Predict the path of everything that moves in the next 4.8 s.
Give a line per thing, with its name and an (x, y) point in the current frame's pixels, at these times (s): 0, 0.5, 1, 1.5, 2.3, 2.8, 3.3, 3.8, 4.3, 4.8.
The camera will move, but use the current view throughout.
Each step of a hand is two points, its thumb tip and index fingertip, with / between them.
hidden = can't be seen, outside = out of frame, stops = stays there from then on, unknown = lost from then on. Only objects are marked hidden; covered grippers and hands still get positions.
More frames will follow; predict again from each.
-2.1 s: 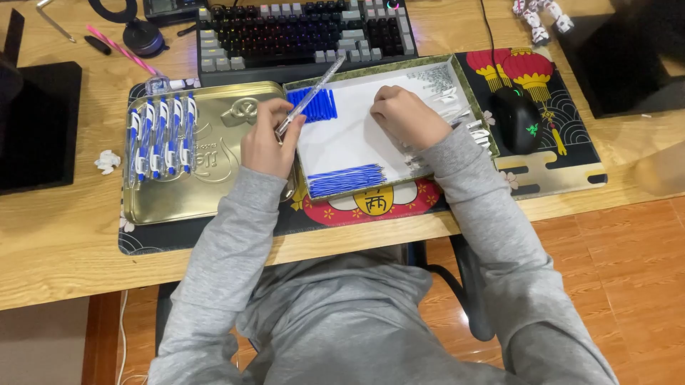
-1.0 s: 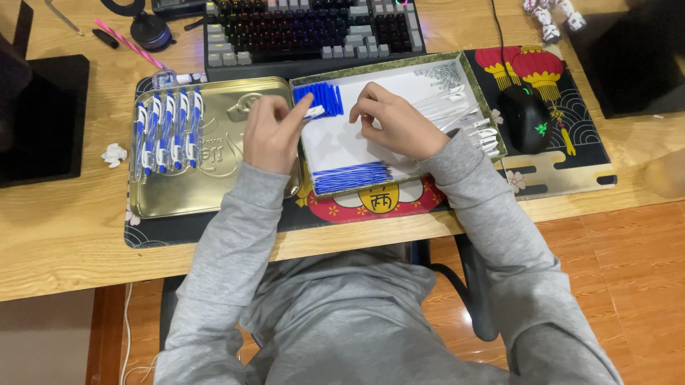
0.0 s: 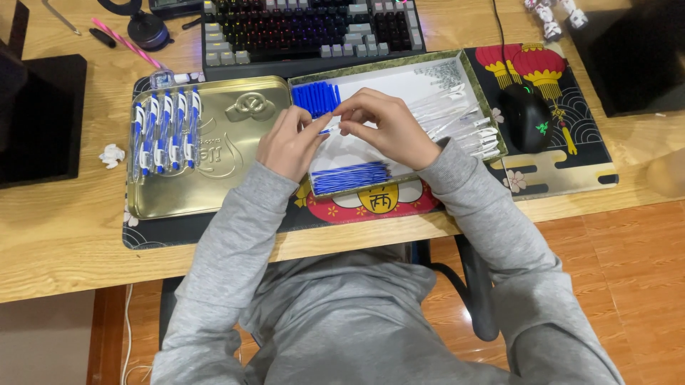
clear pen barrel with white clip: (323, 132) (328, 132) (311, 119) (311, 119) (312, 126) (313, 127) (310, 133) (299, 121) stops
thin blue ink refill: hidden hidden hidden hidden (343, 156) (361, 144) (357, 128) (335, 151) (363, 88) (360, 90)
left hand: (323, 131)/(329, 115) (332, 139)/(335, 120) (317, 122)/(316, 102) (318, 123)/(321, 107) (320, 130)/(323, 118) (321, 130)/(324, 118) (318, 132)/(320, 126) (313, 119)/(308, 109) stops
right hand: (344, 124)/(333, 110) (338, 143)/(332, 108) (348, 175)/(350, 166) (352, 170)/(353, 168) (351, 157)/(353, 153) (367, 143)/(375, 143) (354, 131)/(353, 125) (342, 155)/(338, 153) (365, 88)/(371, 80) (363, 88)/(368, 83)

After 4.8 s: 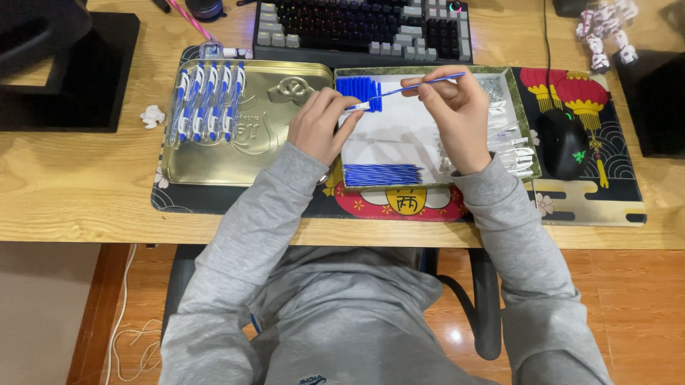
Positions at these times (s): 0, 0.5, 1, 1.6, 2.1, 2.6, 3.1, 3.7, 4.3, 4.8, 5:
clear pen barrel with white clip: (349, 109) (353, 112) (350, 119) (347, 119) (348, 118) (352, 118) (347, 119) (343, 121) (345, 123) (347, 126) (349, 128)
thin blue ink refill: (416, 87) (393, 102) hidden hidden hidden hidden hidden hidden hidden hidden hidden
left hand: (358, 111)/(355, 102) (363, 115)/(363, 107) (365, 117)/(362, 108) (363, 116)/(361, 110) (362, 117)/(362, 107) (362, 119)/(370, 107) (365, 117)/(369, 108) (367, 116)/(370, 110) (369, 118)/(372, 110) (371, 120)/(374, 112) (372, 122)/(377, 114)
right hand: (420, 86)/(426, 81) (396, 105)/(393, 96) (394, 125)/(378, 103) (384, 136)/(381, 136) (395, 132)/(394, 130) (393, 114)/(388, 105) (396, 109)/(395, 100) (394, 111)/(392, 101) (396, 111)/(396, 100) (391, 118)/(391, 107) (385, 122)/(384, 113)

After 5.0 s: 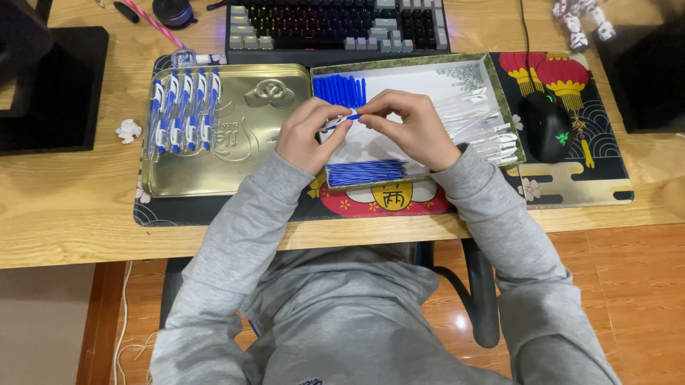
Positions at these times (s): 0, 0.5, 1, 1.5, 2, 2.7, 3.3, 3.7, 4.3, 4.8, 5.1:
clear pen barrel with white clip: (325, 127) (317, 124) (320, 122) (260, 94) (241, 108) (237, 110) (213, 107) (216, 103) (220, 112) stops
blue pen plunger: (353, 117) (341, 112) (349, 109) (282, 68) (223, 118) hidden hidden hidden hidden hidden hidden
clear pen barrel with white clip: hidden hidden hidden hidden hidden hidden hidden hidden (440, 56) (379, 77) (369, 79)
left hand: (349, 120)/(352, 112) (343, 116)/(341, 105) (347, 117)/(344, 95) (280, 83)/(278, 73) (231, 119)/(234, 109) (236, 132)/(234, 128) (227, 125)/(224, 133) (226, 115)/(225, 120) (311, 110)/(309, 99) (365, 103)/(363, 82) (355, 94)/(350, 85)
right hand: (361, 119)/(358, 110) (365, 143)/(338, 105) (365, 130)/(337, 93) (370, 116)/(352, 86) (369, 119)/(349, 94) (367, 121)/(345, 101) (401, 88)/(378, 80) (431, 103)/(429, 100) (441, 53)/(449, 45) (453, 76)/(453, 78) (456, 83)/(458, 85)

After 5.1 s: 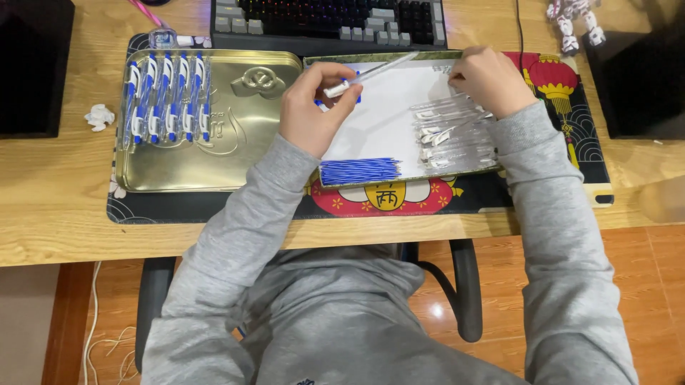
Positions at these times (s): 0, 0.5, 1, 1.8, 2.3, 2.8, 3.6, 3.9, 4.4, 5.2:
clear pen barrel with white clip: (371, 73) (360, 108) (361, 104) (364, 103) (366, 105) (369, 110) (371, 111) (355, 114) (345, 104) (349, 105)
small metal spring: hidden hidden hidden hidden hidden hidden hidden (462, 53) (387, 98) (388, 96)
left hand: (356, 88)/(351, 78) (360, 99)/(369, 96) (359, 106)/(368, 96) (365, 107)/(373, 94) (367, 110)/(375, 98) (371, 112)/(379, 102) (373, 113)/(381, 105) (366, 106)/(387, 97) (327, 116)/(378, 85) (342, 117)/(382, 94)
right hand: (454, 80)/(456, 82) (419, 87)/(421, 82) (441, 75)/(441, 75) (444, 72)/(445, 64) (460, 72)/(454, 77) (448, 85)/(448, 91) (463, 83)/(457, 76) (476, 61)/(465, 54) (397, 98)/(388, 95) (390, 103)/(389, 84)

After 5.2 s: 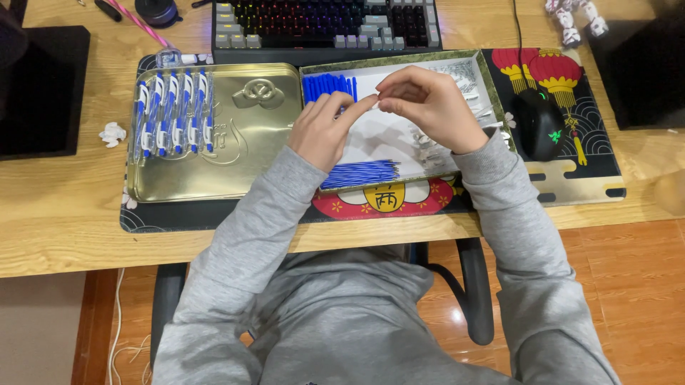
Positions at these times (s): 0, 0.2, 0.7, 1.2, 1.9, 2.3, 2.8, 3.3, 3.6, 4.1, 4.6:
clear pen barrel with white clip: (342, 111) (354, 102) (353, 99) (345, 102) (338, 99) (334, 95) (335, 98) (344, 100) (347, 103) (351, 107) (333, 102)
thin blue ink refill: hidden hidden hidden (372, 146) (394, 93) (391, 90) (375, 118) (387, 86) (394, 85) (407, 71) (369, 87)
left hand: (337, 123)/(374, 98) (342, 109)/(359, 89) (345, 104)/(359, 91) (349, 104)/(360, 89) (344, 103)/(353, 80) (338, 97)/(348, 76) (345, 97)/(354, 77) (348, 102)/(357, 84) (348, 104)/(357, 87) (351, 108)/(359, 92) (346, 101)/(341, 72)
right hand: (380, 107)/(377, 89) (381, 102)/(378, 97) (370, 164)/(374, 159) (379, 151)/(378, 148) (395, 86)/(393, 84) (396, 85)/(393, 84) (382, 126)/(370, 112) (386, 109)/(385, 44) (382, 103)/(398, 30) (415, 58)/(442, 44) (369, 113)/(365, 77)

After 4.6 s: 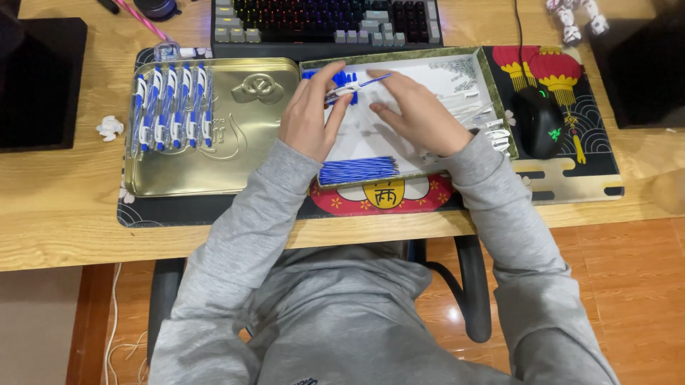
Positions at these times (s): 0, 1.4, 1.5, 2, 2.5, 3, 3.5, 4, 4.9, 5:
clear pen barrel with white clip: (333, 96) (343, 103) (346, 102) (338, 102) (332, 101) (331, 104) (330, 103) (333, 114) (327, 104) (318, 93)
blue pen plunger: hidden (375, 116) (374, 118) (372, 86) (368, 88) (369, 90) (361, 95) (364, 110) (371, 94) (357, 82)
left hand: (346, 95)/(341, 65) (354, 105)/(360, 87) (351, 104)/(361, 86) (350, 102)/(355, 89) (349, 100)/(349, 91) (351, 98)/(353, 93) (351, 98)/(351, 91) (362, 111)/(361, 104) (352, 105)/(367, 87) (325, 95)/(349, 73)
right hand: (369, 107)/(365, 71) (387, 119)/(384, 111) (384, 121)/(383, 113) (377, 84)/(377, 69) (372, 88)/(376, 79) (371, 94)/(371, 84) (371, 95)/(354, 85) (368, 114)/(355, 92) (379, 96)/(369, 73) (380, 85)/(372, 74)

